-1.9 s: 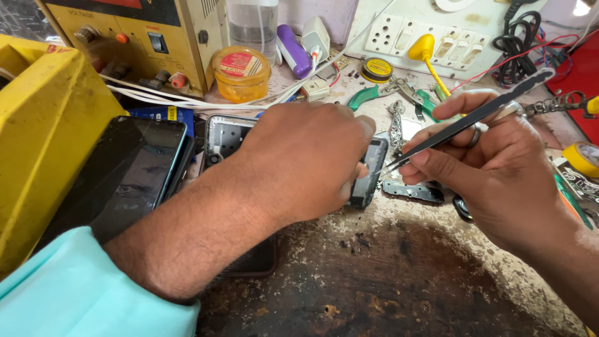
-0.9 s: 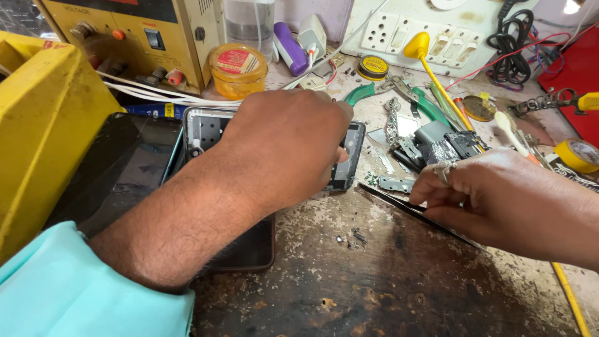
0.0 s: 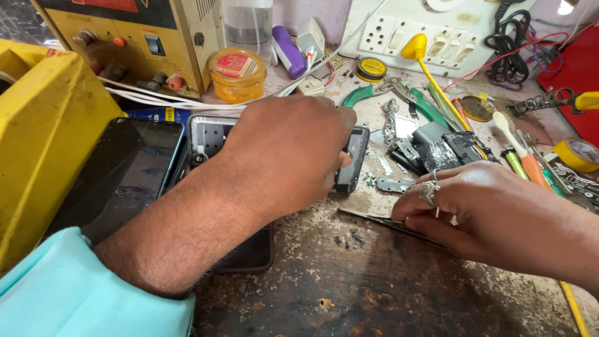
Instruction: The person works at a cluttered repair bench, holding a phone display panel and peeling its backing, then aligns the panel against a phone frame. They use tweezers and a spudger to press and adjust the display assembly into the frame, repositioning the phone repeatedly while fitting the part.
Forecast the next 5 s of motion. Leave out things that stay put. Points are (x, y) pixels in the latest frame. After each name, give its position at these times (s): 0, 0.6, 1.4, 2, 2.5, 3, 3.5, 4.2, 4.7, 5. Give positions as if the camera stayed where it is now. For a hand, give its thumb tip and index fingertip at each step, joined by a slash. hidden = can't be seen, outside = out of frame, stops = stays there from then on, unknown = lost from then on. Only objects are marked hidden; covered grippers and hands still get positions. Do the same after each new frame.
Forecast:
opened phone frame with display assembly: (277, 155) (289, 165) (291, 164) (295, 162) (299, 155) stops
black metal tweezers: (398, 227) (471, 129) (478, 121) (462, 146) (487, 127) (478, 129) (463, 144) (450, 142) (443, 143) (436, 148)
left hand: (338, 165)/(324, 145) (354, 178)/(340, 153) (338, 173)/(345, 163) (351, 168)/(350, 166) (361, 162)/(364, 155) (358, 161)/(361, 156) (354, 163)/(355, 160) (350, 172)/(352, 165) (347, 171)/(350, 163) (344, 172)/(346, 162)
right hand: (420, 229)/(437, 224) (446, 151)/(439, 138) (412, 162)/(399, 163) (402, 181)/(399, 170) (416, 161)/(404, 161) (415, 168)/(405, 166) (409, 175)/(401, 174) (397, 177)/(396, 166) (390, 180)/(397, 164) (386, 185)/(387, 172)

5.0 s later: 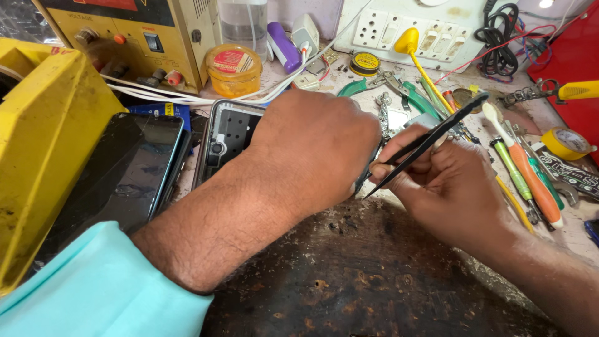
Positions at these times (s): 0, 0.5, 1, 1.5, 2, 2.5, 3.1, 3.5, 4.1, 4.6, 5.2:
black metal tweezers: (428, 139) (441, 134) (440, 132) (431, 144) (427, 134) (424, 131) (430, 142) (436, 134) (441, 138) (431, 139) (432, 133)

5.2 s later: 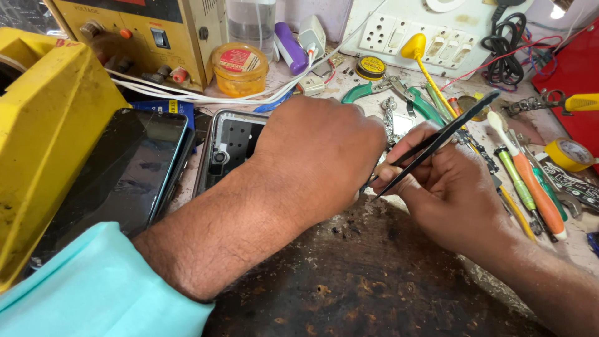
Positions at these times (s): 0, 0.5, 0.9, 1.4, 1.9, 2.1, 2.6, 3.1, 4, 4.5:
black metal tweezers: (436, 139) (428, 141) (445, 139) (432, 142) (431, 137) (434, 146) (429, 143) (421, 137) (420, 149) (437, 151)
left hand: (353, 168)/(348, 157) (347, 172)/(346, 158) (334, 174)/(346, 146) (343, 170)/(343, 154) (336, 168)/(342, 149) (340, 168)/(343, 147) (336, 171)/(343, 151) (334, 170)/(343, 147) (341, 168)/(336, 150) (342, 169)/(330, 144)
right hand: (385, 178)/(392, 164) (383, 175)/(389, 166) (388, 172)/(392, 160) (382, 179)/(389, 165) (386, 171)/(390, 161) (385, 176)/(389, 164) (381, 178)/(386, 166) (381, 171)/(388, 159) (376, 185)/(384, 175) (380, 180)/(387, 173)

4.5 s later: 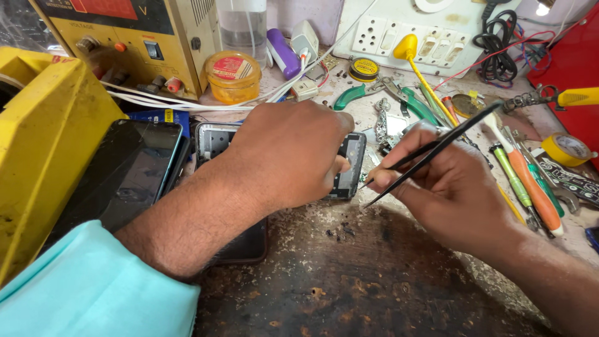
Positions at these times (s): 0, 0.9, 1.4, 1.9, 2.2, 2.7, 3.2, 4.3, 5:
opened phone frame with display assembly: (280, 162) (286, 160) (301, 174) (301, 168) (294, 168) (286, 171) (255, 153) (268, 165) (263, 176)
black metal tweezers: (432, 150) (416, 182) (410, 192) (410, 186) (397, 203) (390, 224) (399, 235) (483, 154) (440, 160)
left hand: (339, 171)/(326, 147) (353, 154)/(333, 137) (336, 172)/(347, 137) (340, 163)/(355, 124) (359, 161)/(342, 139) (357, 165)/(344, 135) (328, 145)/(319, 109) (332, 173)/(317, 147) (324, 172)/(317, 141)
right hand: (377, 180)/(384, 173) (366, 182)/(386, 169) (381, 181)/(394, 173) (387, 176)/(403, 168) (383, 191)/(393, 184) (382, 187)/(388, 184) (370, 225)/(371, 219) (472, 131)/(401, 167) (383, 193)/(375, 187)

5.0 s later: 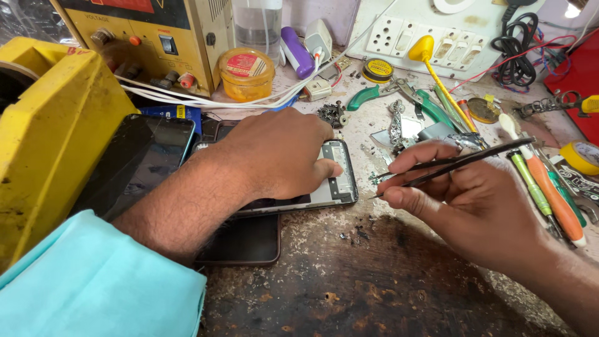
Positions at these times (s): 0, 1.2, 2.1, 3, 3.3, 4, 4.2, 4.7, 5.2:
opened phone frame with display assembly: (272, 176) (272, 171) (304, 166) (291, 160) (277, 160) (284, 165) (272, 167) (273, 167) (267, 174)
black metal tweezers: (454, 165) (456, 185) (424, 176) (449, 194) (437, 218) (462, 190) (444, 208) (450, 209) (471, 150)
left hand: (335, 174)/(327, 142) (336, 165)/(316, 148) (347, 152)/(348, 125) (338, 153)/(349, 136) (358, 155)/(347, 112) (360, 156)/(349, 115) (339, 172)/(331, 137) (342, 177)/(335, 141) (337, 173)/(326, 138)
right hand: (394, 197)/(386, 190) (398, 176)/(388, 165) (398, 174)/(408, 169) (403, 179)/(418, 170) (388, 211)/(405, 208) (406, 179)/(408, 172) (390, 196)/(382, 186) (392, 197)/(383, 181) (403, 176)/(402, 151)

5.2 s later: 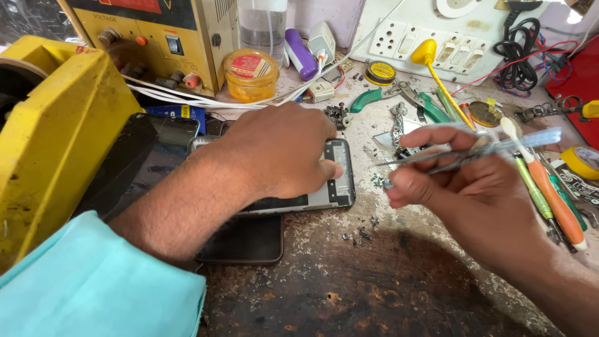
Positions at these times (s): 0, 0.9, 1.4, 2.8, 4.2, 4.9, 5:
opened phone frame with display assembly: (270, 175) (271, 184) (271, 185) (271, 183) (276, 189) stops
black metal tweezers: (473, 154) (439, 228) (436, 216) (451, 177) (440, 229) (434, 239) (427, 232)
left hand: (339, 175)/(329, 140) (332, 179)/(312, 155) (330, 181)/(313, 158) (336, 182)/(331, 149) (335, 187)/(325, 160) (340, 188)/(325, 165) (338, 188)/(320, 164)
right hand: (404, 178)/(403, 153) (373, 214)/(379, 209) (371, 211)/(375, 200) (396, 189)/(390, 170) (381, 218)/(389, 218) (377, 218)/(386, 217) (377, 218)/(389, 222)

